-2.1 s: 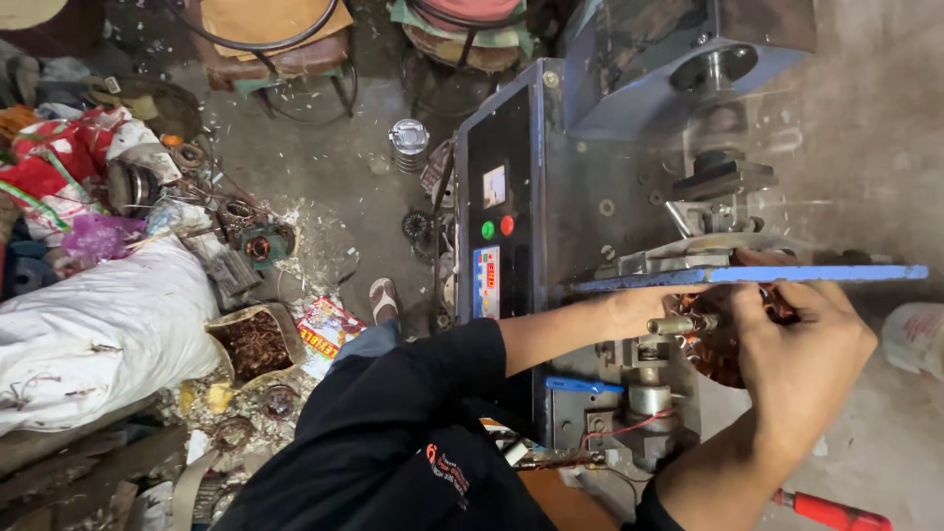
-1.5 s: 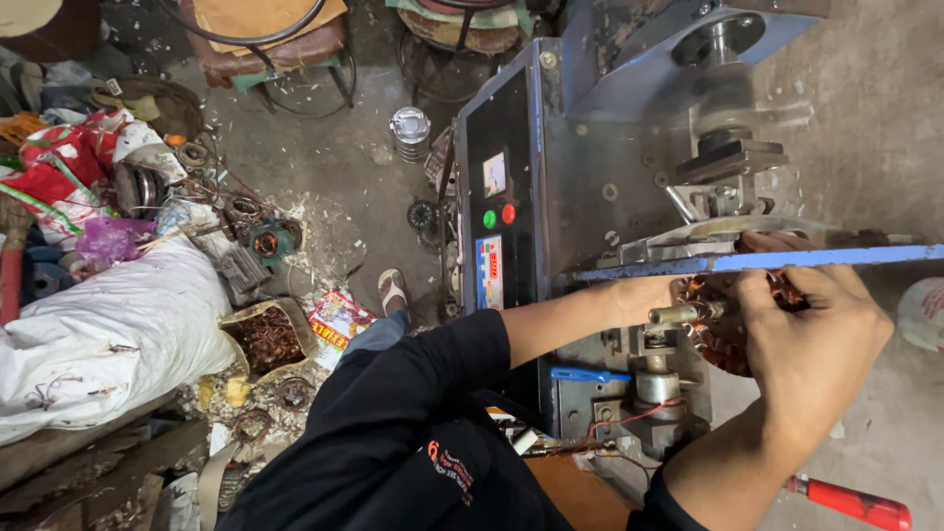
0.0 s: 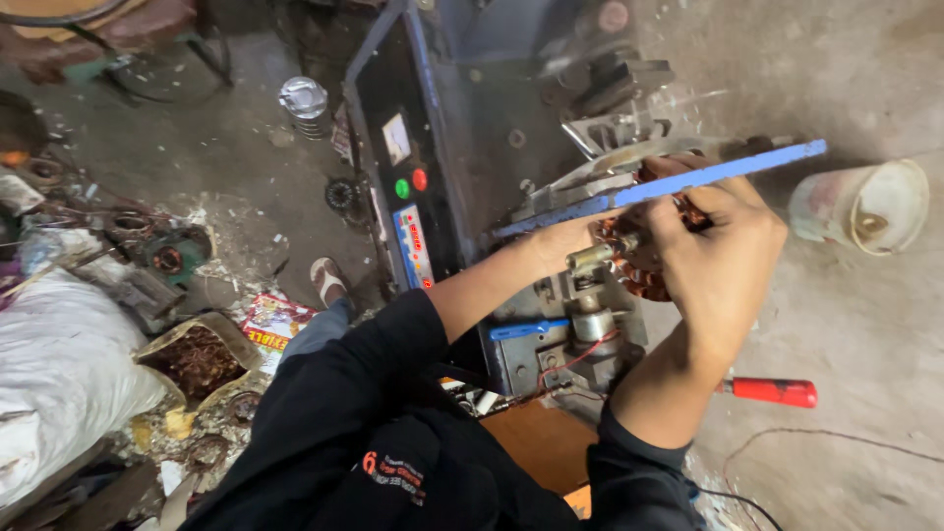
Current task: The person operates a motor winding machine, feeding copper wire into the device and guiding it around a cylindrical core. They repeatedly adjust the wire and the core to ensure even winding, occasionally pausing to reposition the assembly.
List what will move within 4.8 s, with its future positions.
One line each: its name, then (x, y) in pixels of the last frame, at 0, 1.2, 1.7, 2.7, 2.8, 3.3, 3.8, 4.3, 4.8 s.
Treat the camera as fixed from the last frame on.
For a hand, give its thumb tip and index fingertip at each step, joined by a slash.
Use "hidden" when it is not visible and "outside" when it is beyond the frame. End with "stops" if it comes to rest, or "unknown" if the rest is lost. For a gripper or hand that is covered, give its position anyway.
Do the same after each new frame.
copper-wound stator core with shaft: (651, 242) (660, 237) (645, 224) (647, 223) (650, 224) (655, 223) stops
left hand: (611, 194)/(635, 191) (606, 194)/(625, 186) (597, 176)/(617, 178) (612, 188)/(628, 184) (614, 189)/(630, 185) (620, 186)/(636, 179) stops
right hand: (658, 191)/(664, 157) (651, 184)/(661, 149) (648, 191)/(669, 177) (643, 178)/(664, 155) (646, 177)/(663, 151) (654, 175)/(664, 145) stops

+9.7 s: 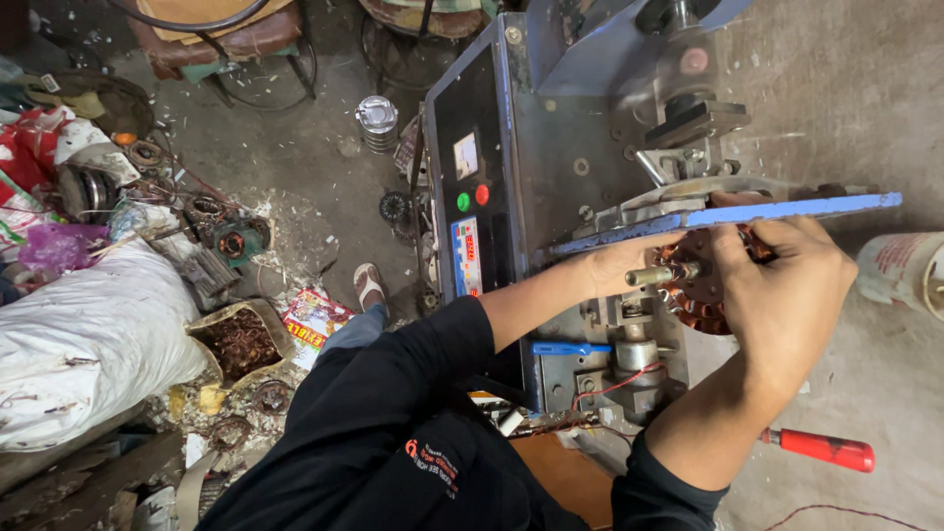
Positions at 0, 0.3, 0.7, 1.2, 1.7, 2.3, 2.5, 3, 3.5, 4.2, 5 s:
copper-wound stator core with shaft: (714, 273) (712, 274) (704, 276) (718, 276) (716, 284) (712, 284) (713, 285) (715, 286) (699, 284) (701, 301) (713, 320)
perforated metal winding arm: hidden hidden hidden hidden hidden (643, 135) (619, 151) (622, 94) stops
left hand: (678, 231)/(702, 231) (680, 234)/(700, 232) (658, 227)/(686, 230) (600, 308)/(624, 307) (495, 147)/(505, 146) (650, 123)/(675, 127) (629, 124)/(632, 124) (628, 136)/(594, 57) (656, 308)/(642, 242) (694, 307)/(687, 256) (673, 323)/(704, 283)
right hand: (723, 221)/(731, 197) (723, 223)/(737, 194) (728, 224)/(738, 195) (732, 230)/(740, 199) (728, 236)/(734, 205) (727, 237)/(732, 211) (727, 233)/(735, 207) (730, 234)/(738, 219) (710, 236)/(730, 222) (713, 260)/(740, 236) (693, 325)/(756, 341)

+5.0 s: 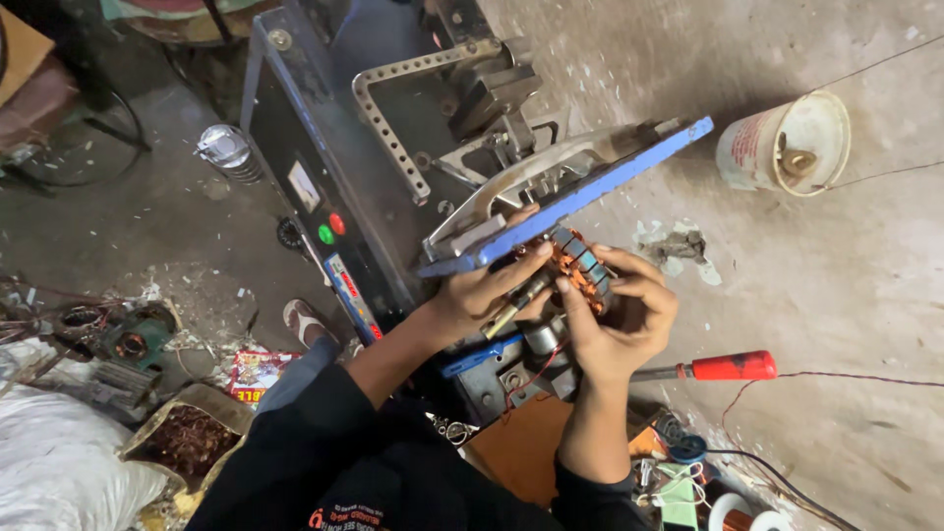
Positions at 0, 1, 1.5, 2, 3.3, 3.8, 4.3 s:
copper-wound stator core with shaft: (577, 273) (584, 280) (574, 284) (567, 284) (569, 259) (560, 275) (556, 271)
left hand: (546, 286)/(546, 246) (530, 308)/(533, 256) (541, 298)/(542, 246) (533, 310)/(517, 248) (514, 209)/(536, 199) (418, 304)/(432, 292) (332, 257)/(327, 237)
right hand: (563, 282)/(621, 281) (558, 287)/(634, 245) (562, 279)/(595, 262) (562, 270)/(578, 250) (543, 241)/(542, 215) (546, 233)/(549, 202) (543, 232)/(542, 200)

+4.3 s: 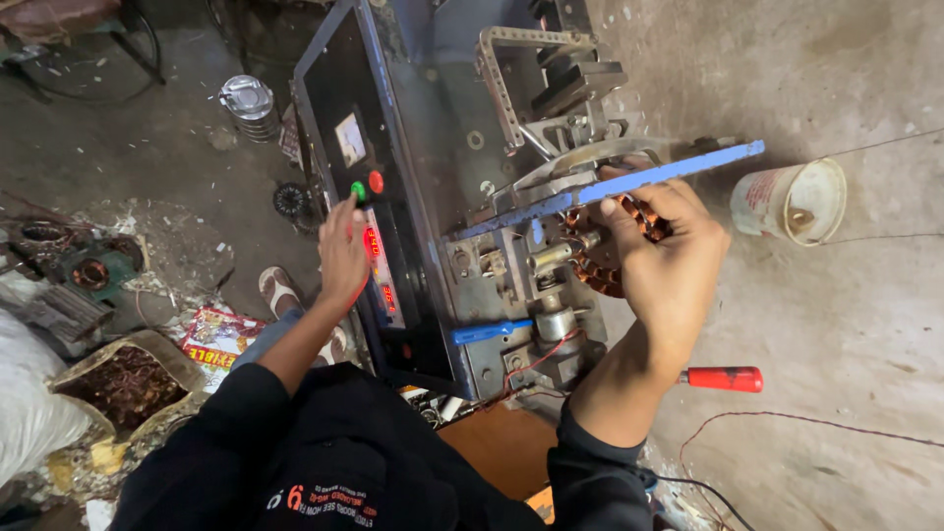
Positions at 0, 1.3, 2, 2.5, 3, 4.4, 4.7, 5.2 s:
left hand: (357, 213)/(353, 195) (581, 191)/(601, 195) (578, 186)/(595, 185) (572, 200)/(591, 199) (576, 206)/(593, 206) (551, 192)/(573, 187) (564, 205)/(573, 201) (564, 200)/(592, 193)

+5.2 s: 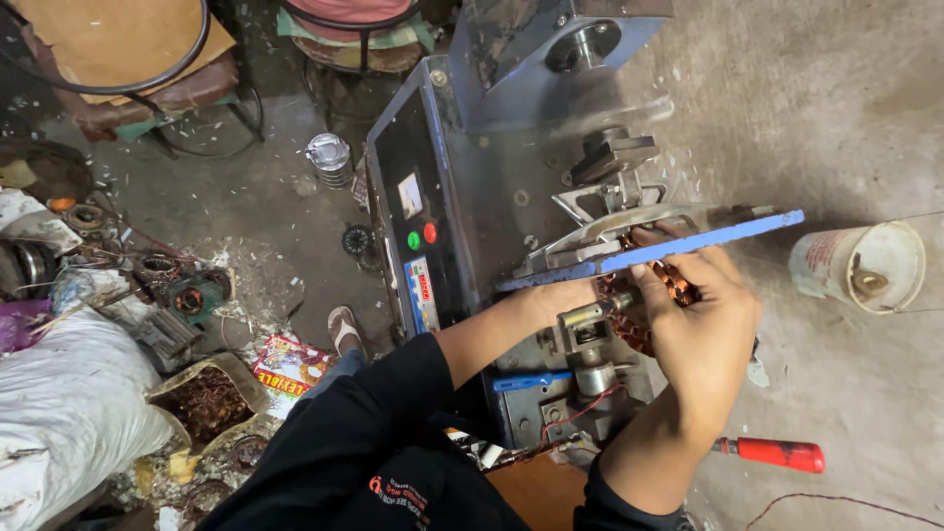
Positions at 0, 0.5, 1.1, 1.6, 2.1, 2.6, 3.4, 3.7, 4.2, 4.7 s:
left hand: (605, 256)/(635, 251) (615, 272)/(632, 254) (612, 276)/(628, 255) (605, 257)/(631, 256) (599, 252)/(634, 254) (607, 255)/(633, 257) (626, 261)/(644, 260) (620, 255)/(642, 259) (623, 267)/(642, 259) (624, 262)/(646, 264)

